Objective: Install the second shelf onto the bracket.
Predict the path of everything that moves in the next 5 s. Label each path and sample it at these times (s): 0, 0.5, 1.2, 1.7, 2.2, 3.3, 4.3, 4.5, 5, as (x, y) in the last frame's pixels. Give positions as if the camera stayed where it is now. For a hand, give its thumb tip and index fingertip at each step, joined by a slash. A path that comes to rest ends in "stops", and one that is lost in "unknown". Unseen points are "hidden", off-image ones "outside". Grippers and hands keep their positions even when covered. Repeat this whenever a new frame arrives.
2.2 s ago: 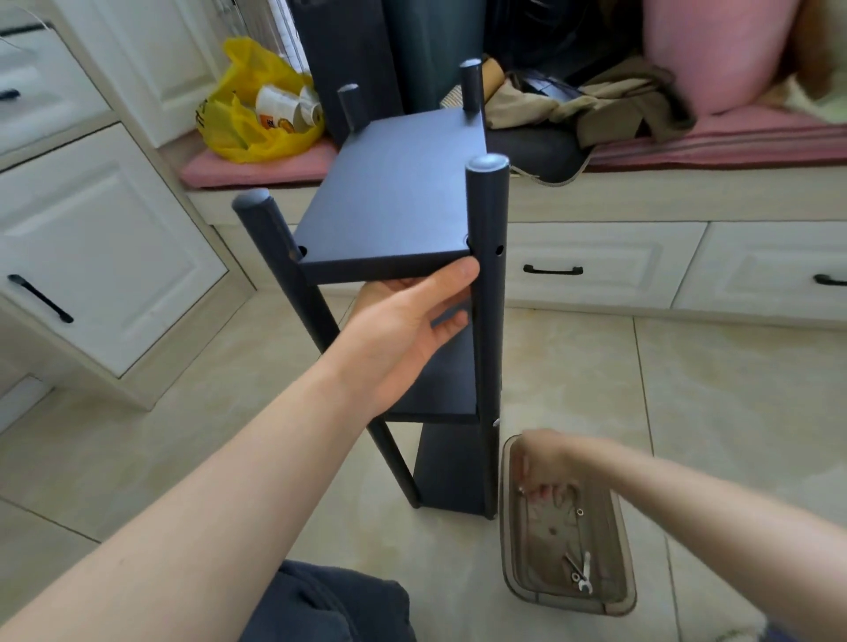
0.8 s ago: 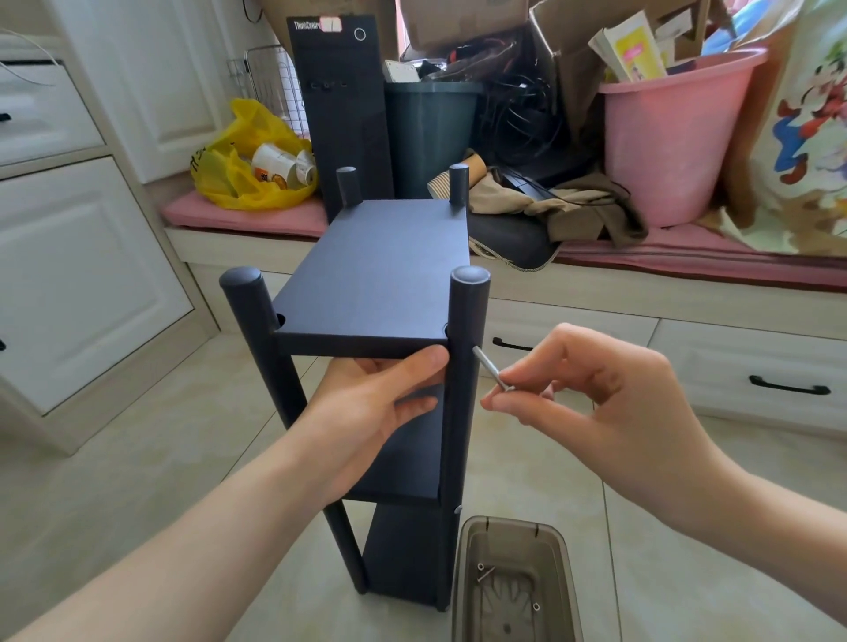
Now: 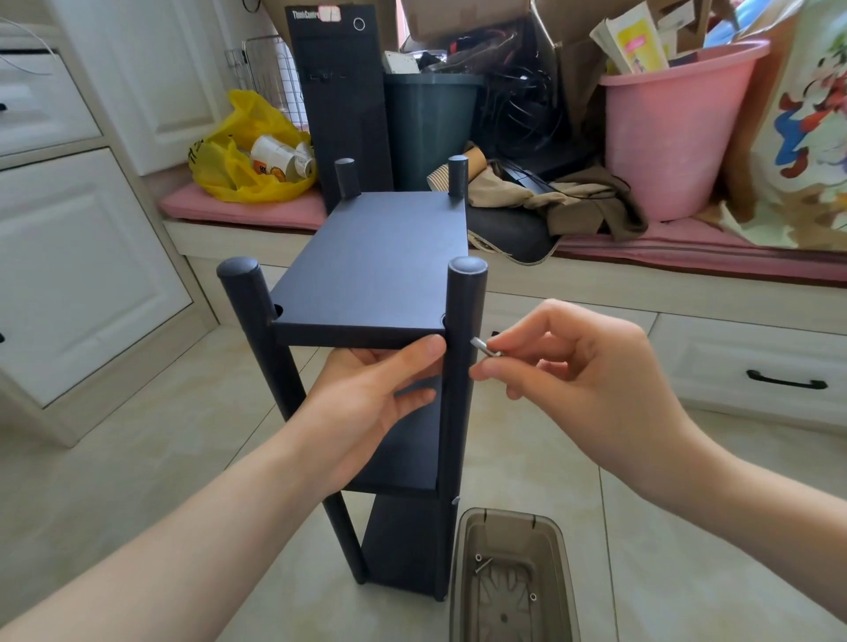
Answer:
black three-tier shelf rack: (397, 390) (395, 391) (394, 395) (395, 393) (398, 395) (400, 395) (413, 403) stops
silver bolt: (484, 348) (480, 344) (475, 344) (477, 344) (477, 345) (481, 342) (471, 341) (466, 341) hidden
left hand: (432, 336)/(444, 320) (433, 335)/(441, 316) (435, 340)/(444, 322) (438, 336)/(444, 321) (436, 343)/(446, 325) (440, 336)/(444, 317) (452, 347)/(454, 367) (466, 332)/(418, 349) (482, 336)/(444, 308)
right hand: (479, 369)/(497, 356) (472, 366)/(486, 351) (465, 360)/(482, 345) (482, 345)/(487, 345) (481, 347)/(490, 352) (490, 340)/(487, 339) (474, 340)/(452, 295) (469, 340)/(452, 296) (481, 298)/(454, 305)

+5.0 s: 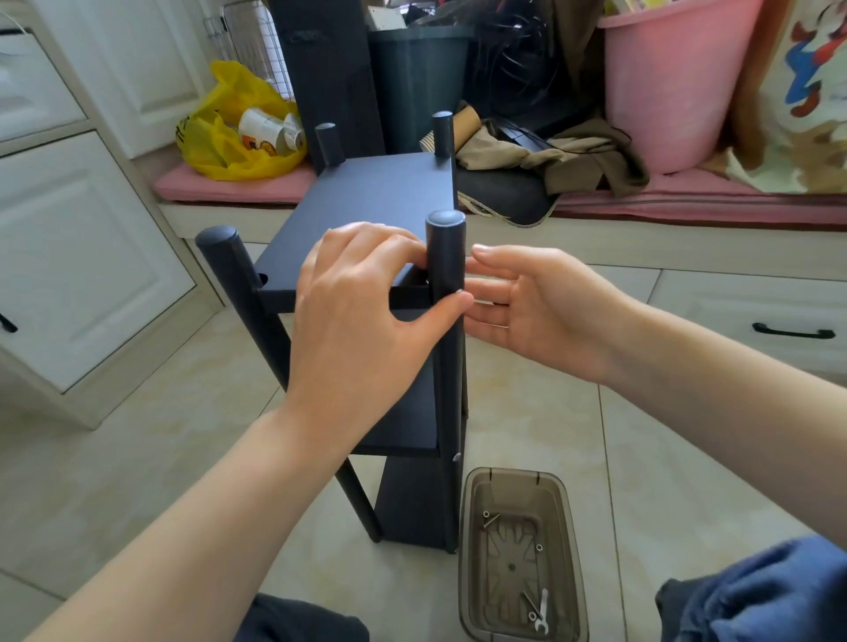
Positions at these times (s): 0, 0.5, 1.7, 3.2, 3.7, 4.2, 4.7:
black three-tier shelf rack: (408, 364) (406, 364) (405, 369) (417, 369) (407, 381) (362, 390) (271, 359)
small silver nut: (486, 514) (486, 514) (486, 514) hidden hidden (452, 343) (286, 320)
left hand: (466, 291)/(429, 267) (457, 293)/(432, 255) (456, 289)/(430, 261) (453, 285)/(431, 267) (458, 288)/(432, 257) (420, 281)/(398, 244) (217, 248)/(225, 243)
right hand: (467, 255)/(442, 265) (455, 253)/(417, 263) (494, 520)/(497, 531) (492, 538)/(487, 524) (485, 498)/(480, 502) (463, 326)/(445, 344) (315, 307)/(296, 325)

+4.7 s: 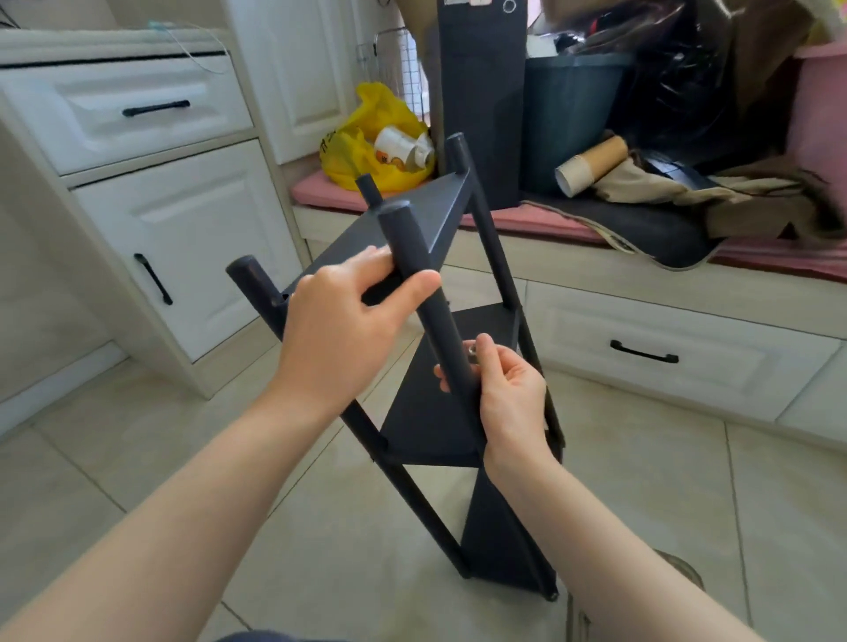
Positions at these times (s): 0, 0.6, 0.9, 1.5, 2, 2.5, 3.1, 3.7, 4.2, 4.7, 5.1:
black three-tier shelf rack: (443, 384) (396, 391) (413, 418) (437, 450) (439, 457) (440, 462) (443, 466) (448, 466) (446, 462) (450, 453) (453, 451)
small silver nut: (472, 348) (363, 366) (370, 426) (409, 497) (408, 508) hidden hidden hidden hidden hidden hidden
left hand: (433, 268)/(430, 263) (270, 352)/(272, 351) (289, 454)/(291, 441) (350, 562)/(343, 541) (362, 574)/(348, 570) (363, 582)/(340, 578) (368, 578)/(342, 582) (373, 584)/(360, 515) (380, 582)/(368, 524) stops
right hand: (483, 334)/(457, 349) (364, 359)/(356, 366) (369, 421)/(366, 427) (406, 490)/(408, 499) (405, 502)/(406, 512) (355, 420)/(358, 434) (343, 410)/(349, 426) (341, 414)/(346, 428) (356, 428)/(361, 439) (375, 550)/(369, 554) (370, 555)/(366, 560)

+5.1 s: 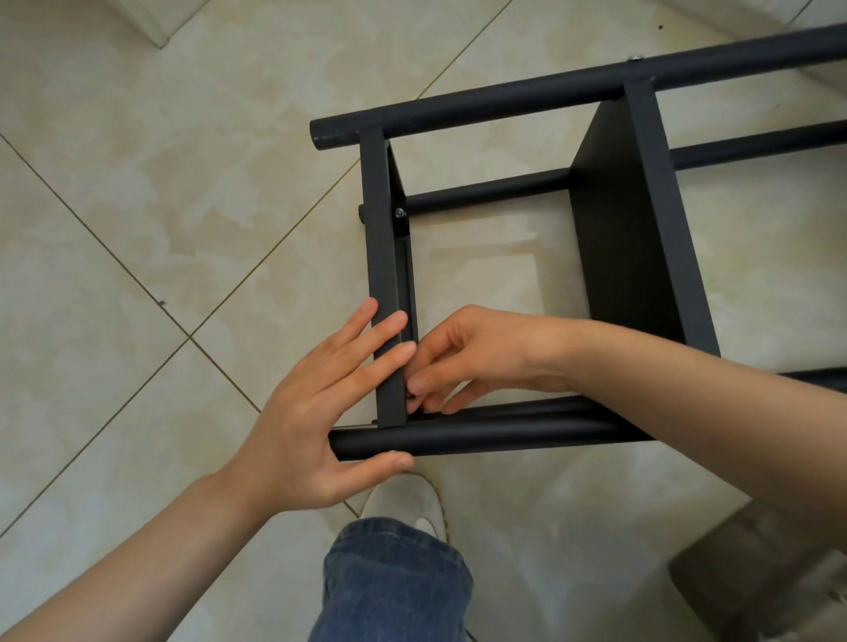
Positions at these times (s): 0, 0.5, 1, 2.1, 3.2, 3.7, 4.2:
right hand: (406, 386)/(398, 392) (398, 398)/(396, 407) (396, 407)/(394, 419) (395, 414)/(408, 426) (402, 414)/(407, 425) (403, 415)/(412, 426) (402, 418)/(413, 430)

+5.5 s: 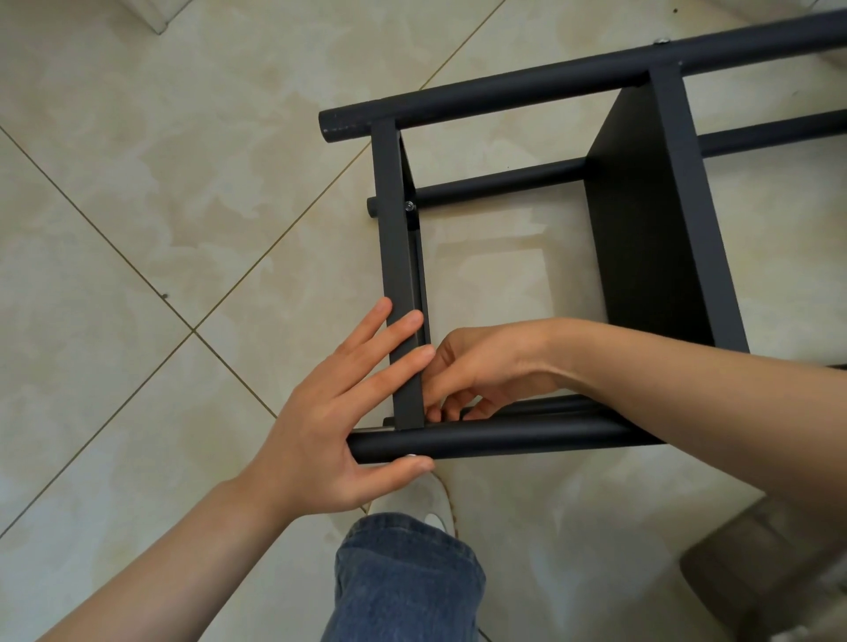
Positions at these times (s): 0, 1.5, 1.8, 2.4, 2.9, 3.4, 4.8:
black three-tier shelf rack: (659, 221) (661, 221) (661, 223) (659, 223) (660, 222) (660, 224) (689, 248)
left hand: (440, 443)/(427, 334) (440, 441)/(427, 337) (439, 439)/(427, 340) (441, 439)/(427, 338) (440, 441)/(425, 340) (441, 440)/(427, 338) (431, 438)/(368, 336)
right hand: (411, 415)/(424, 427) (411, 411)/(421, 423) (414, 409)/(420, 424) (415, 405)/(419, 425) (416, 414)/(427, 428) (412, 413)/(425, 428) (443, 457)/(438, 434)

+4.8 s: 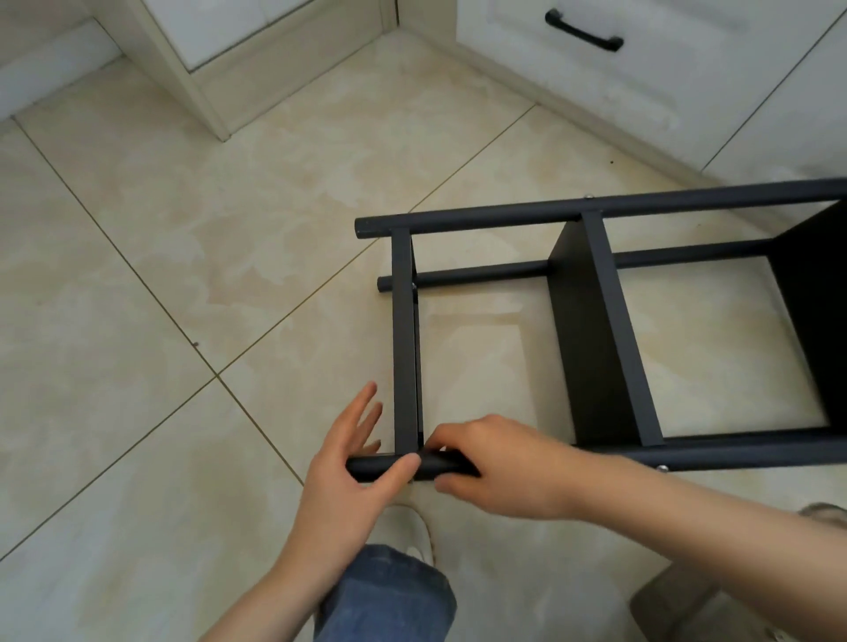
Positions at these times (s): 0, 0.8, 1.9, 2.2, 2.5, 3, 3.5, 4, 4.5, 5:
black three-tier shelf rack: (602, 331) (627, 326) hidden hidden hidden hidden hidden hidden hidden hidden
left hand: (423, 461)/(379, 381) (407, 433)/(397, 392) unknown
right hand: (431, 479)/(427, 463) (468, 444)/(444, 416) unknown

